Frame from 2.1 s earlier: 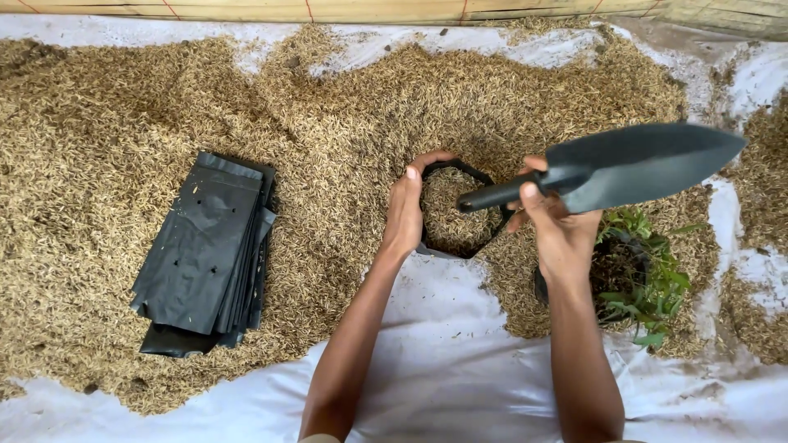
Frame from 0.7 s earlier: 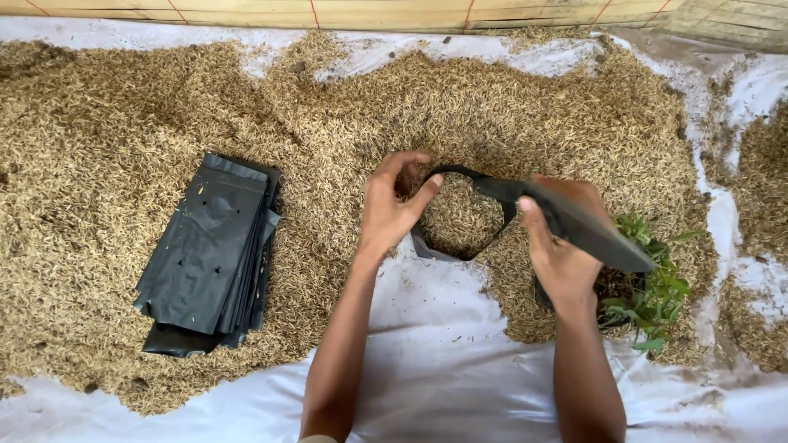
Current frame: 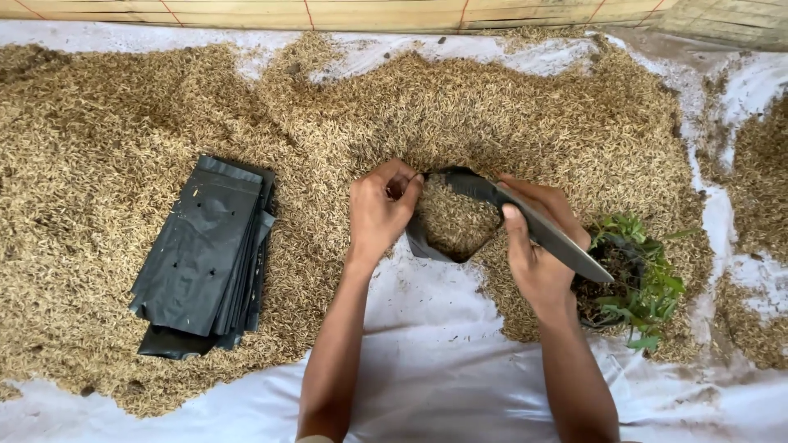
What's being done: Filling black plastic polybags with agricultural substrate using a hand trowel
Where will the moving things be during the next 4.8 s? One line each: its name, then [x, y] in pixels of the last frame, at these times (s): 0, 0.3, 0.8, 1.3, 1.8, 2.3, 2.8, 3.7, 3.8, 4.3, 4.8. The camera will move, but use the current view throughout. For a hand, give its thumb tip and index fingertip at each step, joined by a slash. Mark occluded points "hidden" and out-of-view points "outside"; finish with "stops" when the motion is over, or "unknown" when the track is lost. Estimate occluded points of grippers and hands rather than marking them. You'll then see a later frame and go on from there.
dark metal hand trowel: [527, 221] [520, 229] [520, 259] [520, 268] [518, 260] [513, 264] [545, 261] [537, 243] [530, 233] [532, 238] [555, 237]
left hand: [420, 186]/[421, 188] [418, 185]/[421, 188] [419, 187]/[421, 188] [419, 186]/[421, 186] [419, 187]/[419, 184] [418, 186]/[419, 183] [419, 185]/[419, 181] [429, 185]/[445, 170] stops
right hand: [504, 200]/[503, 186] [498, 208]/[493, 196] [485, 239]/[473, 223] [496, 253]/[487, 252] [498, 244]/[485, 241] [484, 246]/[473, 237] [521, 250]/[506, 246] [509, 224]/[494, 212] [500, 219]/[488, 202] [504, 221]/[490, 206] [524, 219]/[506, 198]

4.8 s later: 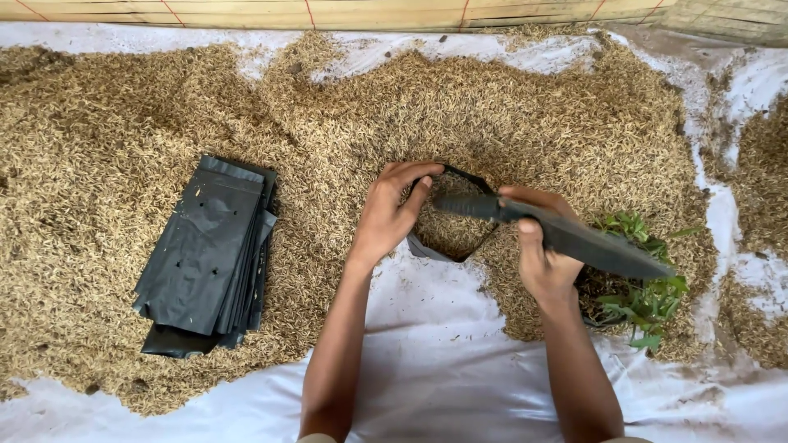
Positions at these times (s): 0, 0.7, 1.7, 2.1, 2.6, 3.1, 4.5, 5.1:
dark metal hand trowel: [554, 234] [570, 210] [546, 159] [505, 208] [471, 208] [499, 201] [486, 241] [565, 216]
open black polybag of rice husks: [452, 218] [452, 214] [437, 217] [408, 241] [421, 252] [450, 230] stops
left hand: [426, 180]/[441, 168] [430, 181]/[446, 168] [390, 193]/[424, 181] [366, 198]/[398, 192] [380, 208]/[415, 204] [416, 198]/[443, 180] [402, 202]/[416, 188] [416, 196]/[419, 190]
right hand: [524, 216]/[506, 195] [548, 206]/[562, 183] [557, 205]/[569, 180] [524, 243]/[524, 225] [493, 243]/[488, 234] [512, 218]/[523, 202] [521, 273]/[522, 249] [592, 241]/[612, 219]

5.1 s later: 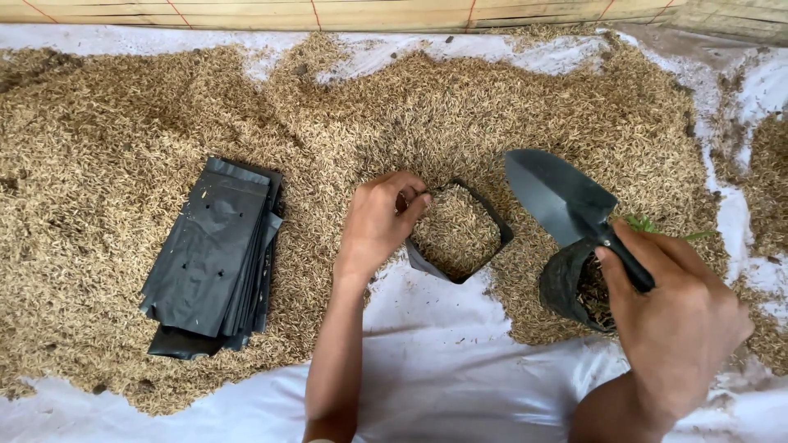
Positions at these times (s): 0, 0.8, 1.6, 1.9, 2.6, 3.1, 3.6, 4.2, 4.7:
dark metal hand trowel: [576, 218] [502, 183] [531, 226] [566, 194] [503, 187] [525, 186] [546, 216] [554, 146] [564, 169]
left hand: [424, 198]/[427, 192] [426, 203]/[426, 196] [419, 194]/[425, 191] [435, 226]/[429, 190] [421, 206]/[427, 187] [432, 231]/[419, 178] [431, 210]/[434, 184] [439, 239]/[441, 186] [432, 209]/[435, 186]
right hand: [604, 243]/[625, 221] [515, 216]/[521, 199] [580, 258]/[582, 227] [589, 216]/[596, 201] [523, 218]/[529, 202] [552, 215]/[556, 194] [588, 255]/[592, 219] [538, 207]/[522, 176] [562, 175]/[545, 175]

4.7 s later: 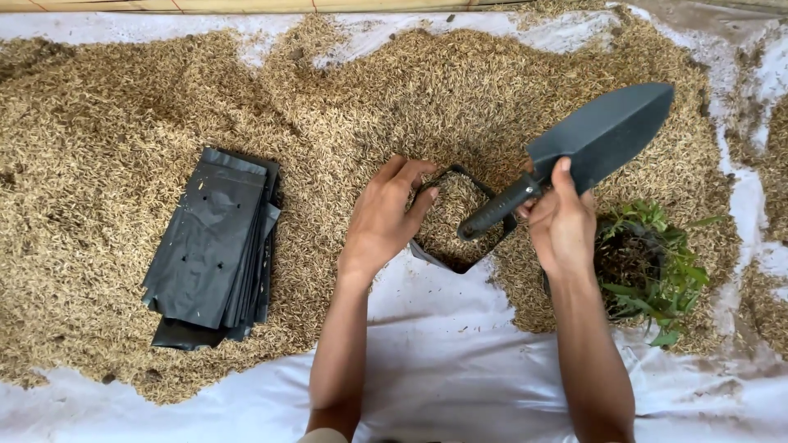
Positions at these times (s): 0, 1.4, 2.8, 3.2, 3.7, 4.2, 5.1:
dark metal hand trowel: [569, 154] [591, 163] [581, 176] [558, 168] [544, 167] [538, 172] [547, 181]
left hand: [432, 198]/[435, 174] [428, 192]/[430, 184] [424, 182]/[427, 177] [397, 143]/[447, 153] [393, 146]/[453, 155] [387, 147]/[453, 155] [411, 153]/[459, 161]
right hand: [567, 161]/[548, 161] [569, 168]/[551, 173] [561, 171]/[575, 145] [540, 167]/[556, 152] [529, 170]/[528, 168] [523, 168]/[520, 161] [520, 191]/[530, 165]

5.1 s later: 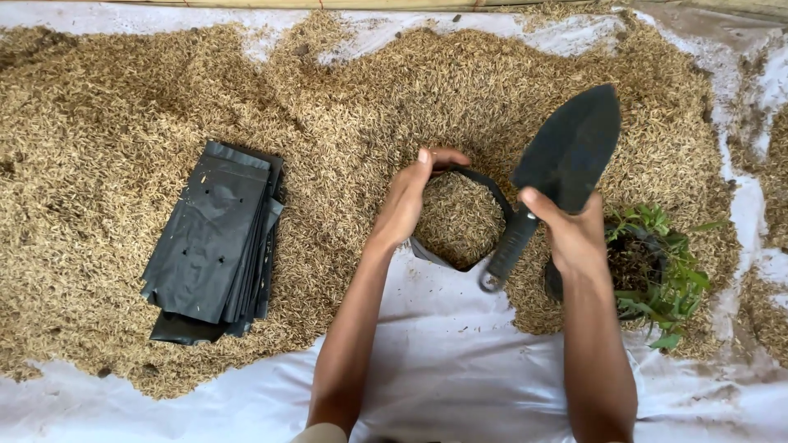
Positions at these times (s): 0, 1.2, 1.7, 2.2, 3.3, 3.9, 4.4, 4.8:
dark metal hand trowel: [552, 182] [578, 13] [550, 36] [597, 9] hidden [444, 35] [439, 25] [461, 33]
left hand: [417, 151]/[465, 160] [436, 166]/[476, 169] [440, 165]/[477, 168] [441, 164]/[479, 169] [441, 168]/[477, 170] [441, 167]/[477, 169] [441, 168]/[477, 170] [445, 157]/[480, 167]
right hand: [525, 191]/[535, 166] [630, 43]/[606, 13] [581, 58]/[566, 36] [638, 17]/[643, 5] unknown

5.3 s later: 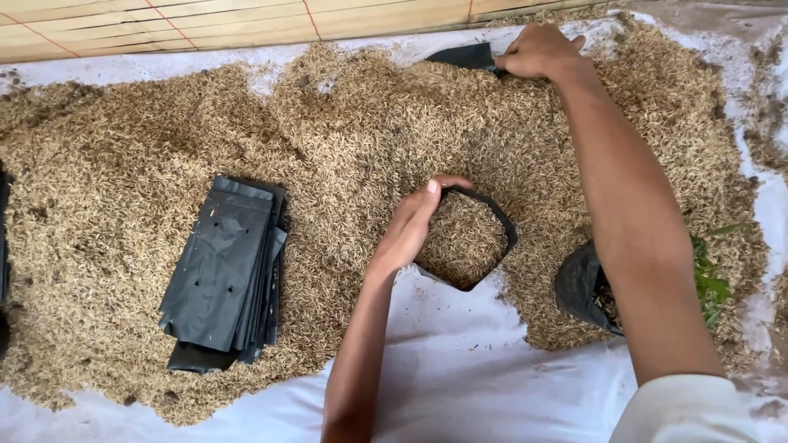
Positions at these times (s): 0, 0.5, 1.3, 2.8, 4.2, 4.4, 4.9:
dark metal hand trowel: [478, 59] [430, 59] [349, 60] [338, 83] [593, 114] [686, 90] [587, 125]
left hand: [431, 189]/[472, 186] [430, 189]/[471, 187] [419, 187]/[472, 190] [398, 197]/[475, 190] [395, 238]/[435, 188] [459, 308]/[416, 204] [447, 292]/[423, 210]

